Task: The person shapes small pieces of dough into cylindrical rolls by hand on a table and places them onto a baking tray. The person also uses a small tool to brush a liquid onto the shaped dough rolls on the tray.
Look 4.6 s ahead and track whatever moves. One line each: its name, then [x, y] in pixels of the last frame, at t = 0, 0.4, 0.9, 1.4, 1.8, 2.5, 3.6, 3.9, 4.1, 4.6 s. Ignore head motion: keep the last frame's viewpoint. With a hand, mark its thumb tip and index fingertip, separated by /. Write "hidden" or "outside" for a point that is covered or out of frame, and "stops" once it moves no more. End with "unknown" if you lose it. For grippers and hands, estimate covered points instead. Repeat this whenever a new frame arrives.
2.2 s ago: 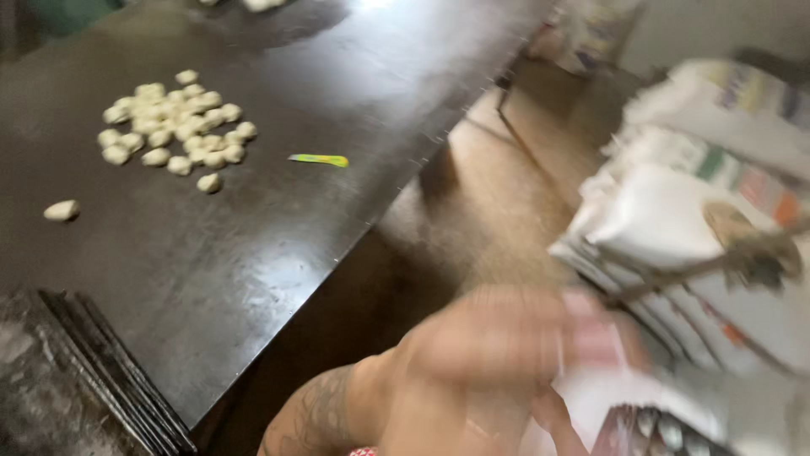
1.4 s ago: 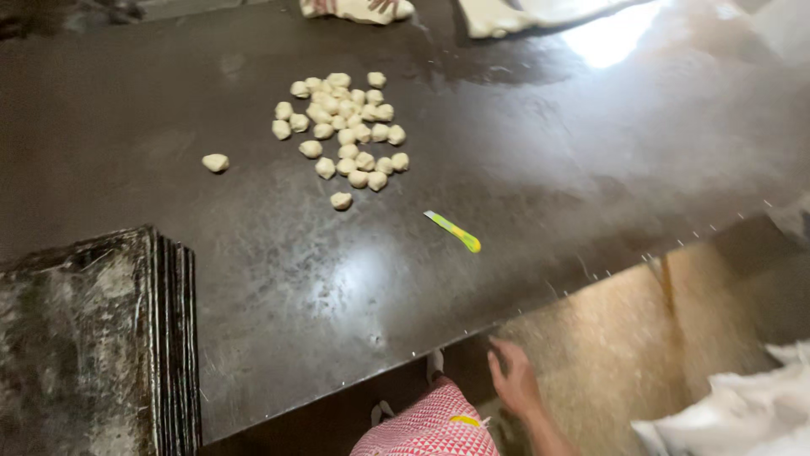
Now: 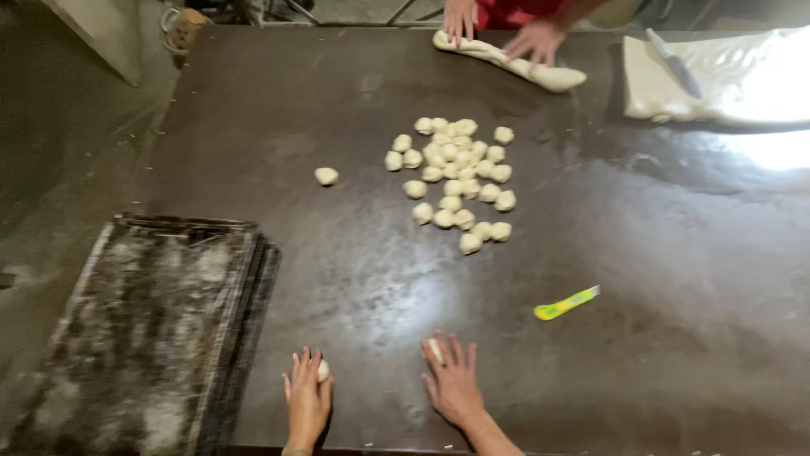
small pale dough piece: [321, 370] [274, 340] hidden hidden hidden [295, 330] [301, 289] [310, 328] [293, 327] [290, 325]
small pale dough piece: [435, 350] [382, 328] hidden hidden hidden [400, 327] [404, 272] [402, 315] [401, 324] [399, 326]
left hand: [328, 377]/[318, 355] [306, 345]/[300, 332] [336, 316]/[328, 322] [354, 321]/[337, 331] [355, 323]/[336, 332] [339, 375]/[330, 333] [339, 300]/[326, 268] [309, 354]/[319, 328] [318, 355]/[307, 340] [350, 318]/[331, 289]
right hand: [426, 370]/[428, 340] [413, 339]/[416, 325] [382, 318]/[392, 323] [402, 320]/[419, 334] [402, 322]/[416, 330] [399, 389]/[414, 346] [417, 277]/[430, 249] [426, 342]/[421, 318] [414, 350]/[425, 334] [387, 308]/[402, 280]

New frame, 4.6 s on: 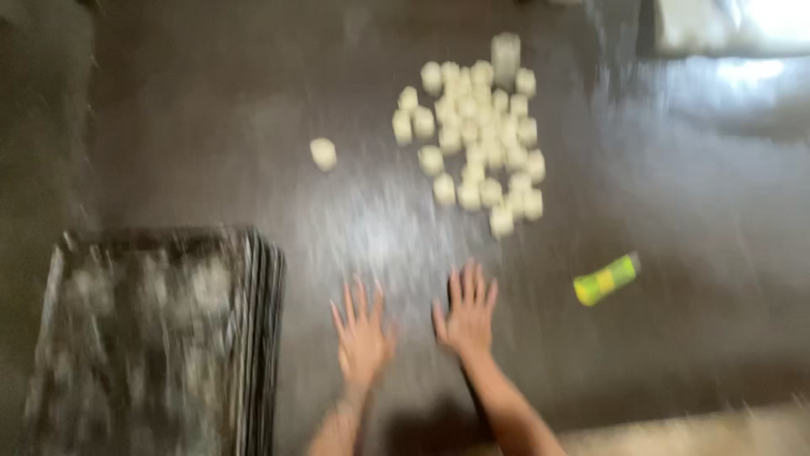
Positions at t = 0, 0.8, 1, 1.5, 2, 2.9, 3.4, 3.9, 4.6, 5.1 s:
small pale dough piece: [353, 353] [355, 353] [355, 353] [362, 331] [365, 333] [369, 335] [369, 366] [368, 384] [368, 391] [362, 391]
small pale dough piece: [476, 335] [473, 336] [472, 336] [472, 319] [472, 321] [471, 325] [480, 373] [486, 378] hidden hidden
left hand: [394, 321]/[370, 289] [410, 347]/[388, 314] [381, 349]/[355, 318] [399, 342]/[380, 308] [401, 337]/[383, 306] [389, 350]/[374, 318] [373, 313]/[360, 327] [388, 317]/[368, 325] [391, 331]/[371, 338] [387, 329]/[365, 333]
right hand: [436, 308]/[452, 277] [454, 323]/[468, 297] [460, 312]/[475, 286] [463, 329]/[480, 298] [454, 322]/[468, 292] [460, 340]/[479, 303] [448, 320]/[458, 326] [454, 332]/[465, 331] [459, 324]/[470, 328] [459, 344]/[470, 345]

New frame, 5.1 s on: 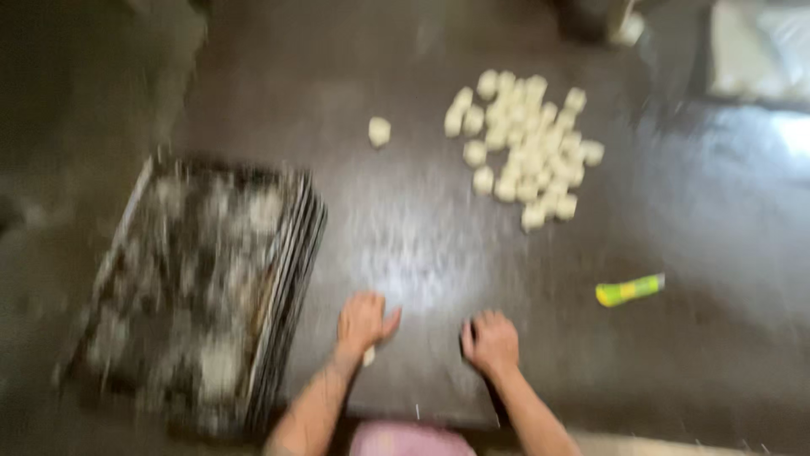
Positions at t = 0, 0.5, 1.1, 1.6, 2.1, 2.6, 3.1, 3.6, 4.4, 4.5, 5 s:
worn dark metal baking tray: [190, 281] [190, 281] [190, 281] [190, 281] [190, 281] [167, 270] [83, 252] [301, 172] stops
small pale dough piece: [368, 353] hidden hidden [250, 255] [173, 198] [178, 211] stops
small pale dough piece: hidden hidden hidden [476, 381] [254, 198] [270, 207] stops
small pale dough piece: [483, 180] [483, 180] [483, 180] [483, 180] [483, 180] [483, 180] [483, 180] [483, 180] [365, 326] [361, 328] [385, 310]
small pale dough piece: [506, 189] [506, 189] [506, 189] [506, 189] [506, 189] [506, 189] [506, 189] [506, 189] [500, 344] [505, 347] [510, 330]
left hand: [400, 311]/[380, 311] [409, 326]/[388, 320] [412, 345]/[396, 328] [254, 269]/[248, 252] [196, 221]/[166, 170] [128, 248]/[114, 243] [115, 306]/[118, 287] [496, 237]/[479, 200] [364, 328]/[357, 308] [361, 339]/[359, 315] [394, 319]/[382, 306]
right hand: [466, 337]/[476, 341] [478, 330]/[489, 338] [470, 335]/[482, 328] [465, 390]/[482, 362] [259, 209]/[251, 180] [306, 303]/[335, 280] [281, 346]/[302, 299] [504, 321]/[511, 291] [481, 359]/[494, 333] [478, 368]/[493, 336] [500, 325]/[511, 319]

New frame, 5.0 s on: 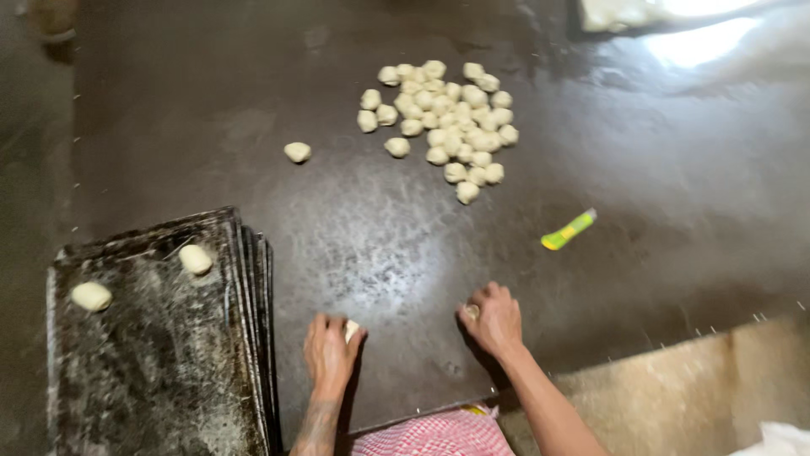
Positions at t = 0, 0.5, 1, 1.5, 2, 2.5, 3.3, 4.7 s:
small pale dough piece: [349, 331] hidden hidden hidden hidden [355, 350] [347, 309] hidden
small pale dough piece: [472, 310] [468, 334] hidden hidden hidden [484, 329] [463, 287] hidden
left hand: [362, 335]/[346, 327] [384, 300]/[375, 312] [377, 312]/[363, 323] [378, 305]/[363, 318] [380, 314]/[367, 322] [393, 357]/[376, 323] [352, 280]/[323, 254] [373, 304]/[350, 283]
right hand: [463, 307]/[471, 298] [437, 293]/[449, 302] [439, 302]/[450, 310] [445, 304]/[457, 312] [441, 317]/[449, 313] [455, 351]/[459, 314] [451, 263]/[462, 228] [445, 283]/[456, 257]

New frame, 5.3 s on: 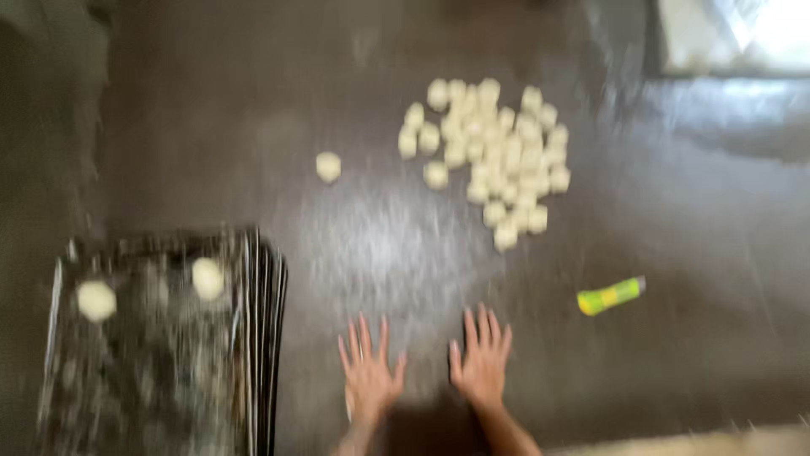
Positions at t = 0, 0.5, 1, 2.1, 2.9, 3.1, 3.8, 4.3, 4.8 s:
small pale dough piece: hidden [362, 369] [348, 394] [358, 399] [354, 405] [353, 407] hidden hidden hidden
small pale dough piece: hidden [481, 364] [471, 365] [488, 390] [484, 411] [487, 410] hidden hidden hidden
left hand: [400, 351]/[377, 318] [384, 370]/[362, 340] [390, 369]/[371, 335] [383, 343]/[371, 329] [389, 337]/[368, 343] [388, 343]/[364, 351] [385, 351]/[360, 356] [384, 370]/[364, 375] [388, 372]/[375, 373]
right hand: [455, 341]/[472, 310] [474, 363]/[496, 336] [467, 364]/[488, 334] [477, 346]/[483, 330] [458, 347]/[468, 351] [461, 346]/[471, 353] [463, 362]/[473, 369] [470, 387]/[479, 391] [472, 390]/[482, 394]

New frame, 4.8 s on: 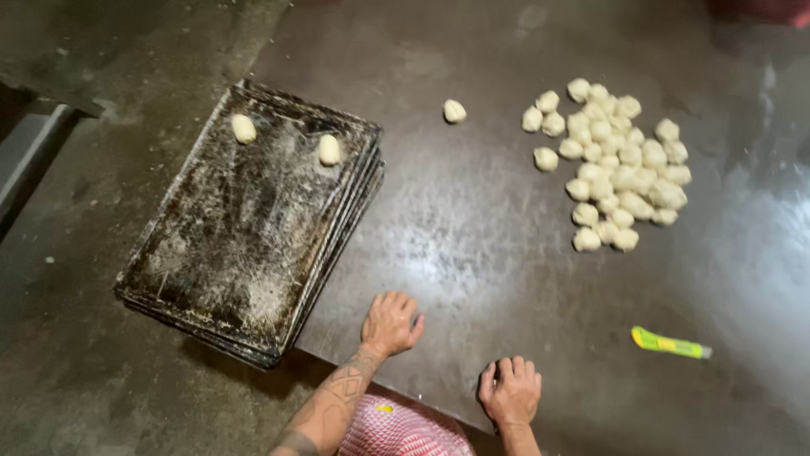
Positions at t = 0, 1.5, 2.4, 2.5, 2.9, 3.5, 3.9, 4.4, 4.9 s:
small pale dough piece: [586, 239] [586, 239] [586, 239] [586, 239] [586, 239] [468, 308] [386, 302] [394, 294] [407, 277]
small pale dough piece: [585, 215] [585, 215] [585, 215] [585, 215] [585, 215] [475, 330] [492, 348] [512, 338] [522, 318]
left hand: [421, 315]/[409, 311] [230, 216]/[218, 176] [273, 147]/[255, 94] [289, 166]/[278, 121] [472, 317]/[478, 288] [471, 315]/[489, 293] [382, 316]/[380, 280] [403, 305]/[395, 289] [470, 264]/[458, 267]
right hand: [490, 363]/[498, 370] [295, 239]/[302, 205] [442, 341]/[461, 319] [441, 341]/[460, 318] [512, 285]/[553, 272] [467, 339]/[470, 312] [480, 354]/[489, 342] [507, 335]/[517, 323] [505, 274]/[510, 286]

